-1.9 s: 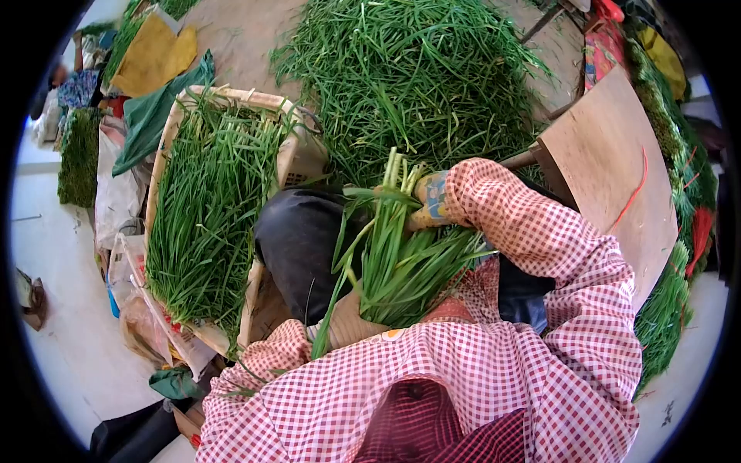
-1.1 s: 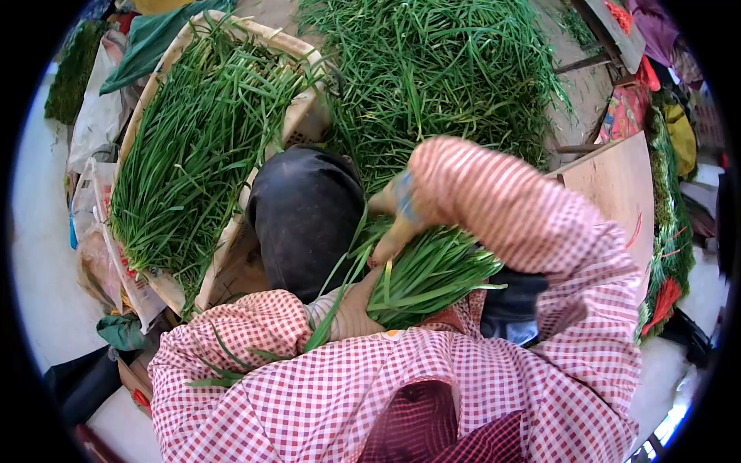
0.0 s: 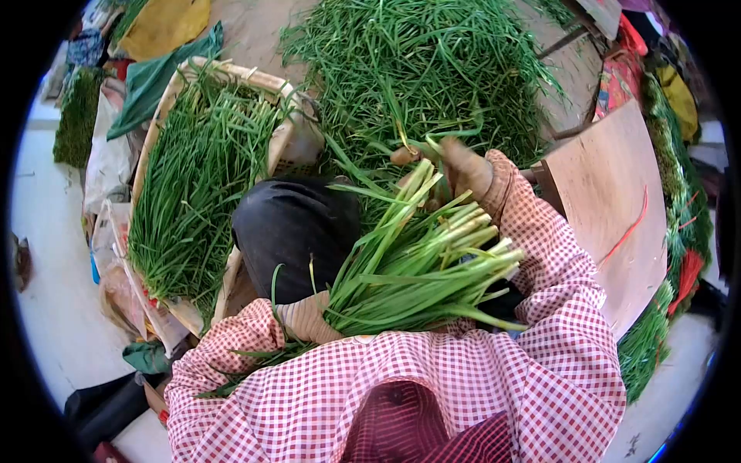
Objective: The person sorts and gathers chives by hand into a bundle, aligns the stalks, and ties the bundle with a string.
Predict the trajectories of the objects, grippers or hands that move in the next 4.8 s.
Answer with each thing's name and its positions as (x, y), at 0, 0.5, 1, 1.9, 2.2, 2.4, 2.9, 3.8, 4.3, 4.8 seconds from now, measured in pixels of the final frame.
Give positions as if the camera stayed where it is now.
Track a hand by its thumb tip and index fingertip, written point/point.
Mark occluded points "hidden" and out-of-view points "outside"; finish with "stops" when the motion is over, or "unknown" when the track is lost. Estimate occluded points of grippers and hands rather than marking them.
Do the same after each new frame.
bundle of cleaned green chives: (408, 269) (414, 270) (404, 264) (395, 263) (394, 266) (396, 268) (396, 264) (381, 262) (376, 253) (376, 251)
left hand: (363, 338)/(383, 311) (373, 353)/(395, 311) (386, 335)/(393, 282) (380, 323)/(394, 285) (383, 326)/(396, 284) (384, 332)/(394, 283) (389, 332)/(406, 273) (387, 339)/(380, 267) (383, 338)/(369, 267) (367, 331)/(354, 266)
right hand: (445, 132)/(398, 161) (458, 160)/(451, 152) (432, 232)/(421, 209) (406, 217)/(396, 195) (402, 221)/(397, 196) (405, 226)/(395, 198) (406, 227)/(396, 221) (424, 255)/(430, 213) (402, 248)/(408, 222) (440, 163)/(445, 169)

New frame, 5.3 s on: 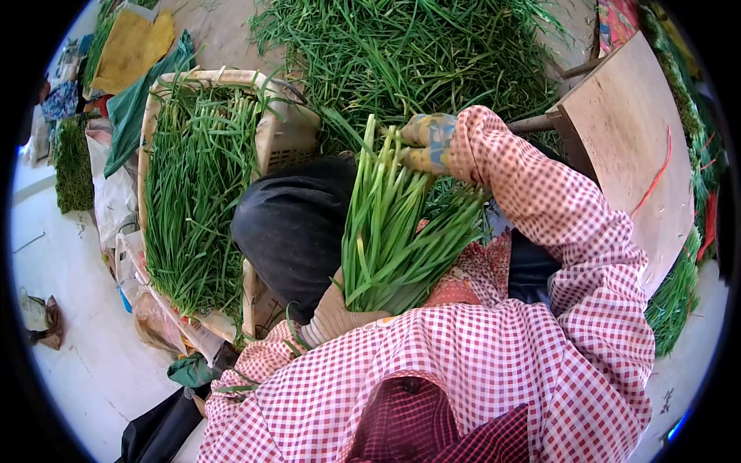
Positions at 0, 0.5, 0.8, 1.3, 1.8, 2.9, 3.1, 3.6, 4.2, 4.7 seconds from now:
bundle of cleaned green chives: (394, 231) (393, 231) (396, 229) (395, 231) (387, 245) (371, 261) (361, 254) hidden hidden (357, 245)
left hand: (394, 320)/(363, 248) (391, 319)/(369, 246) (390, 316)/(362, 238) (396, 288)/(384, 231) (391, 335)/(383, 270) unknown
right hand: (406, 164)/(401, 150) (388, 178)/(382, 168) (409, 157)/(393, 155) (437, 148)/(423, 125) (373, 274)/(368, 264) (446, 229)/(443, 202) (447, 216)/(433, 196) (464, 109)/(473, 92) (422, 161)/(417, 155) (423, 225)/(411, 203)

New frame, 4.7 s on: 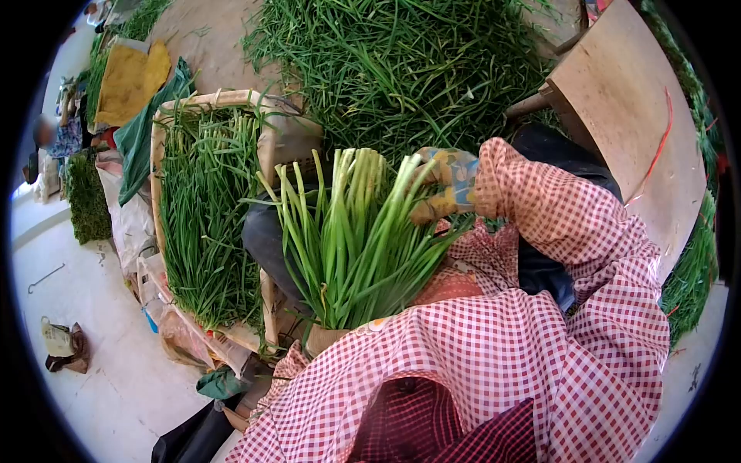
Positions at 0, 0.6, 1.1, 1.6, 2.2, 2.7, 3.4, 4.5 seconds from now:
bundle of cleaned green chives: (361, 243) (396, 243) (432, 243) (434, 234) (392, 226) (381, 223) (390, 224) (401, 242)
right hand: (422, 217)/(410, 196) (418, 172)/(397, 155) (489, 111)/(426, 112) (432, 144)/(420, 127) (478, 130)/(475, 127) (467, 200)/(461, 205) (477, 217)/(470, 193) (426, 224)/(422, 184)

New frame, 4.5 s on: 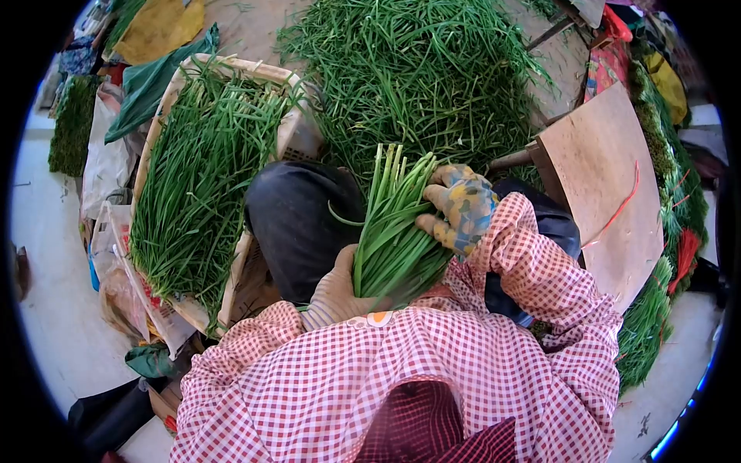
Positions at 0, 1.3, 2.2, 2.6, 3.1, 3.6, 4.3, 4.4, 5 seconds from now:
bundle of cleaned green chives: (399, 234) (403, 228) (399, 249) (390, 227) (408, 244) (428, 265) (436, 238) (423, 232) (463, 247)
left hand: (398, 301)/(368, 247) (392, 294)/(369, 236) (392, 297)/(370, 235) (371, 303)/(346, 238) (355, 318)/(340, 253) (390, 261)/(391, 164) (448, 272)/(424, 158) (440, 255)/(413, 152) (455, 268)/(465, 197)
right hand: (426, 221)/(429, 189) (431, 144)/(440, 143) (348, 192)/(348, 197) (471, 175)/(468, 147) (484, 144)/(428, 121) (528, 176)/(469, 170) (486, 175)/(448, 158) (516, 179)/(459, 159) (490, 193)/(495, 171)

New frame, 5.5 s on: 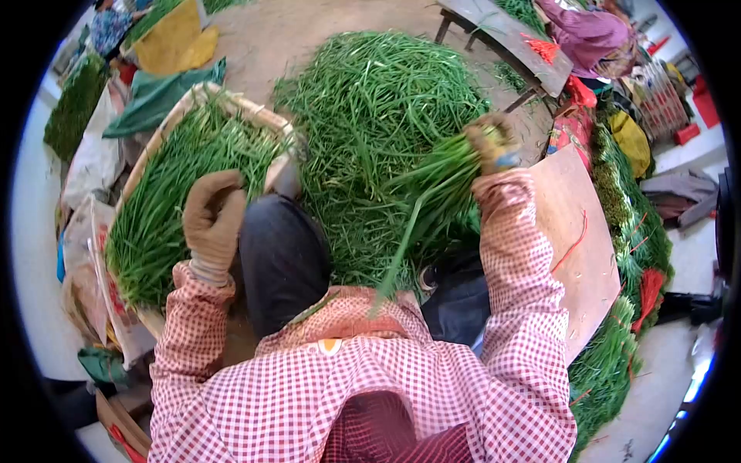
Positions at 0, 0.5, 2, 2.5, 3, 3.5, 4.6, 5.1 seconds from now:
bundle of cleaned green chives: (442, 185) (449, 178) (428, 165) (540, 167) (547, 235) (547, 225) (552, 214) (552, 217)
left hand: (234, 196)/(229, 178) (406, 259)/(443, 238) (421, 261)/(422, 191) (538, 197)/(573, 169) (540, 271)/(575, 259) (546, 268)/(570, 259) (583, 232)/(582, 225) (512, 81)/(503, 72)
right hand: (474, 130)/(483, 124) (555, 113)/(569, 90) (460, 109)/(471, 106) (599, 213)/(598, 214) (586, 304)/(584, 303) (557, 296)/(580, 259) (558, 288)/(579, 260) (559, 287)/(580, 259)

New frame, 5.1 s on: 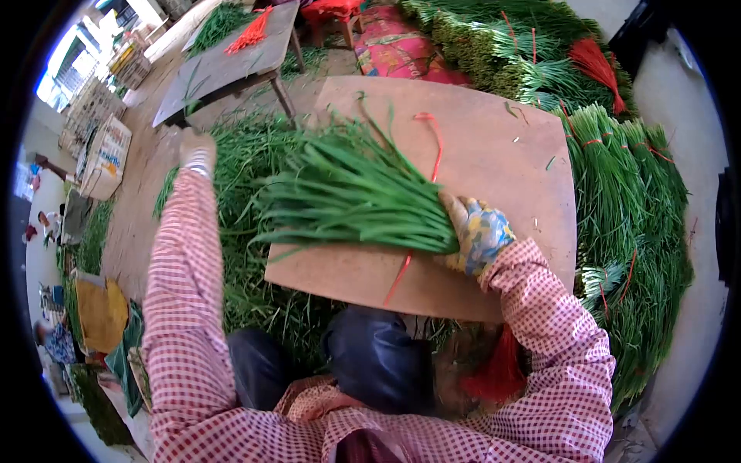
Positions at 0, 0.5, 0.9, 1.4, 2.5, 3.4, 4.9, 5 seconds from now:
bundle of cleaned green chives: (359, 197) (348, 190) (370, 176) (321, 218) hidden hidden hidden hidden
left hand: (212, 135)/(203, 137) (402, 324)/(401, 265) (415, 297)/(413, 270) (271, 450)/(260, 444) outside outside outside outside
right hand: (448, 257)/(445, 193) (446, 253)/(438, 183) (450, 224)/(441, 163) (350, 226)/(333, 171) outside/(197, 460) outside outside outside

